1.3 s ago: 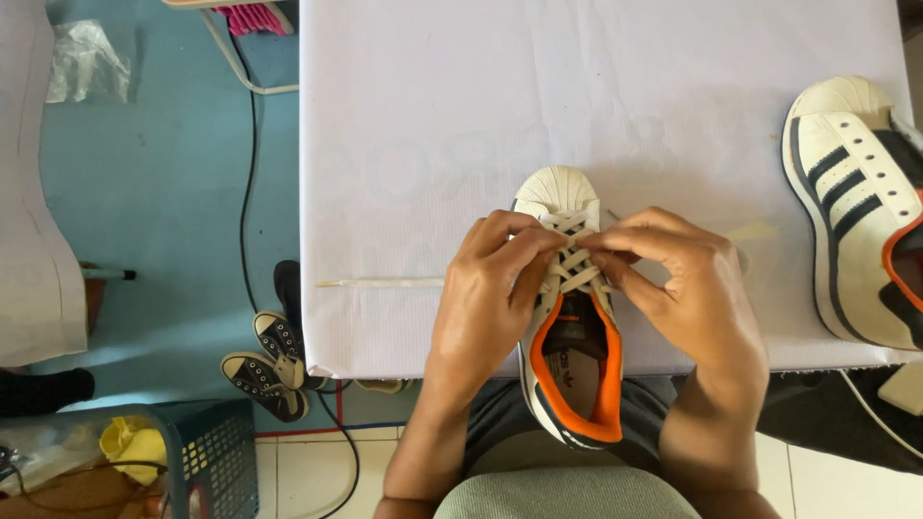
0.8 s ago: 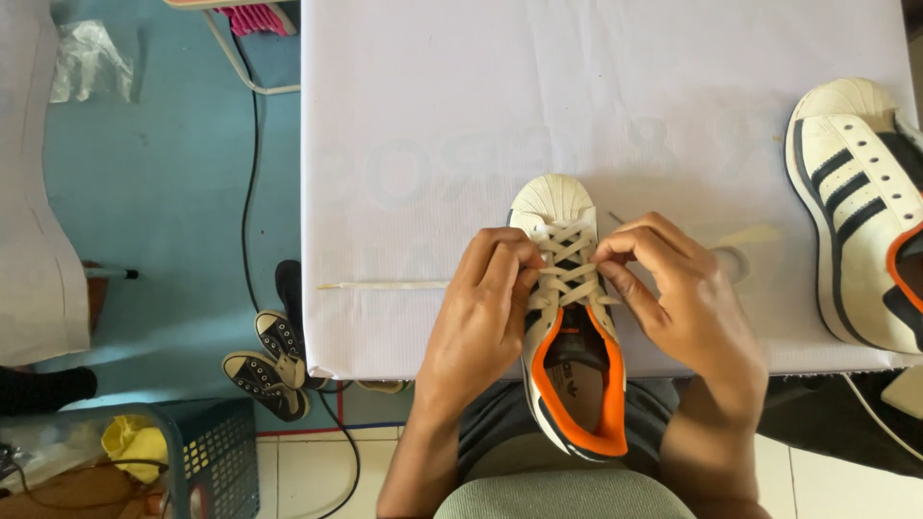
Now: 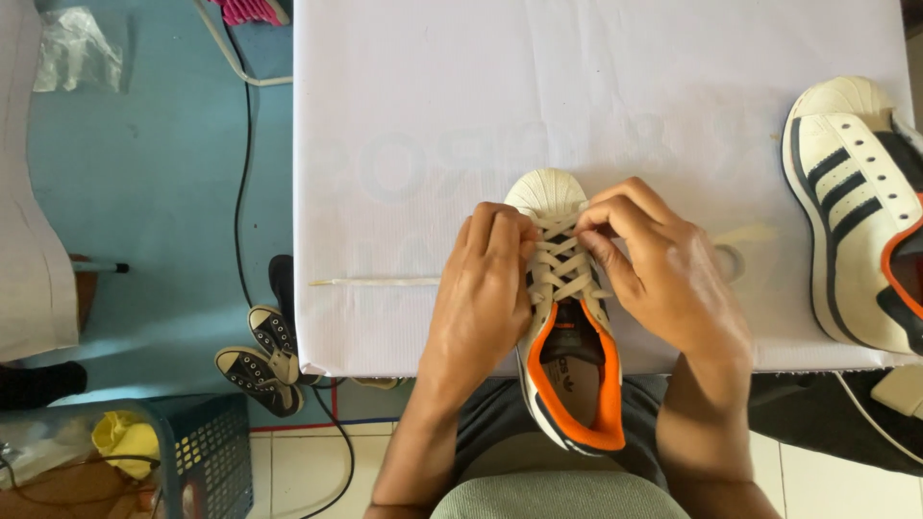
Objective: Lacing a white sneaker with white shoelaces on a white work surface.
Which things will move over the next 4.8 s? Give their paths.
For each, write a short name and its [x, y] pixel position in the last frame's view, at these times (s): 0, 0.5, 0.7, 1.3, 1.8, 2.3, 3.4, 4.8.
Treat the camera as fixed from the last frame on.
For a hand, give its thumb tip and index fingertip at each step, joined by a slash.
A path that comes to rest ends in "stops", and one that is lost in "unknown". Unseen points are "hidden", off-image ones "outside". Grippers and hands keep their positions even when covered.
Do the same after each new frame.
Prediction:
left hand: [517, 246]/[529, 246] [567, 315]/[546, 273] [562, 323]/[535, 287] [537, 313]/[514, 333] [556, 318]/[521, 288] [532, 328]/[524, 270] [541, 248]/[548, 249] [543, 271]/[544, 256]
right hand: [585, 234]/[587, 231] [595, 319]/[605, 253] [576, 330]/[600, 249] [621, 295]/[615, 268] [605, 286]/[599, 231] [619, 285]/[598, 244] [605, 293]/[589, 235] [601, 294]/[590, 234]

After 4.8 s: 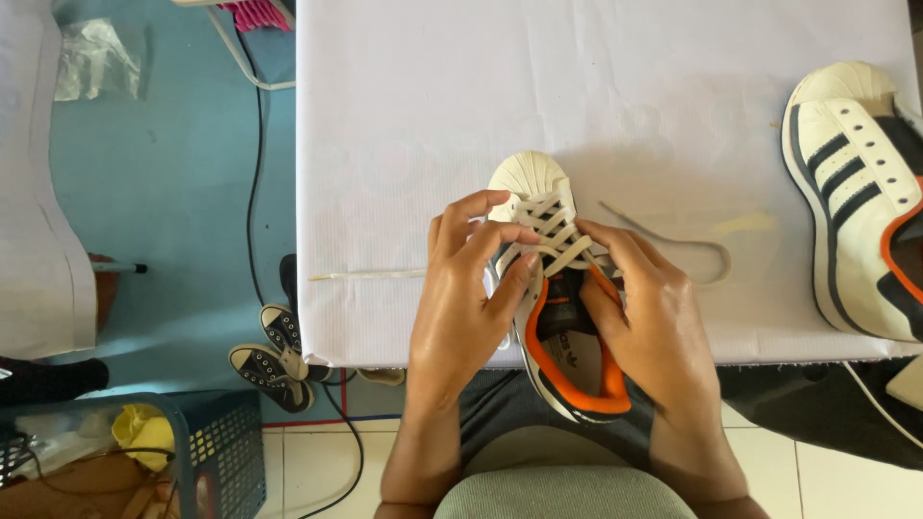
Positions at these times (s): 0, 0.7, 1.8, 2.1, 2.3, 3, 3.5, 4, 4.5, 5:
white shoelace: [552, 242] [547, 247] [548, 244] [549, 246] [548, 247] [547, 244] [549, 245] [549, 245] [548, 248] [540, 283]
left hand: [533, 256]/[535, 241] [526, 281]/[525, 267] [559, 313]/[504, 239] [551, 312]/[511, 243] [550, 311]/[513, 246] [552, 315]/[522, 251] [551, 314]/[520, 253] [551, 314]/[515, 274] [532, 312]/[524, 310] [525, 437]/[537, 453]
right hand: [594, 280]/[581, 221] [590, 279]/[580, 221] [600, 261]/[604, 268] [630, 258]/[637, 268] [620, 266]/[636, 249] [609, 269]/[623, 255] [589, 290]/[605, 283] [589, 293]/[605, 282] [585, 292]/[603, 285] [585, 288]/[606, 290]

